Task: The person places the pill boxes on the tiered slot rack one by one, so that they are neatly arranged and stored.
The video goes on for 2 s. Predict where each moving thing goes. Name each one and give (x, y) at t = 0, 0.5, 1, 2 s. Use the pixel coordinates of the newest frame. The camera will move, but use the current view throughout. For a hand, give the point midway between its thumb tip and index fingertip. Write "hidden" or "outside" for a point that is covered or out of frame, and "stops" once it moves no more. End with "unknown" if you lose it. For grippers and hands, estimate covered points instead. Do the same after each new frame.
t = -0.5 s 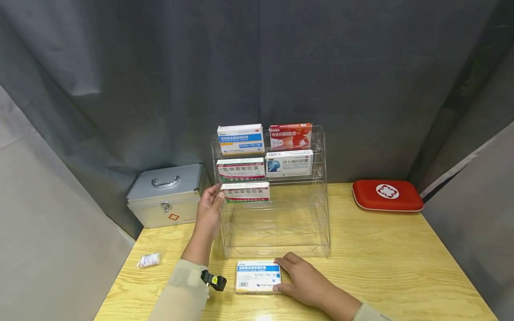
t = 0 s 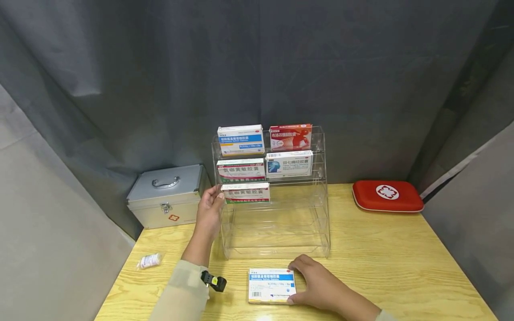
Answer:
white and blue pill box: (271, 285) (293, 290) (296, 291) hidden
right hand: (293, 281) (312, 284) (316, 278) unknown

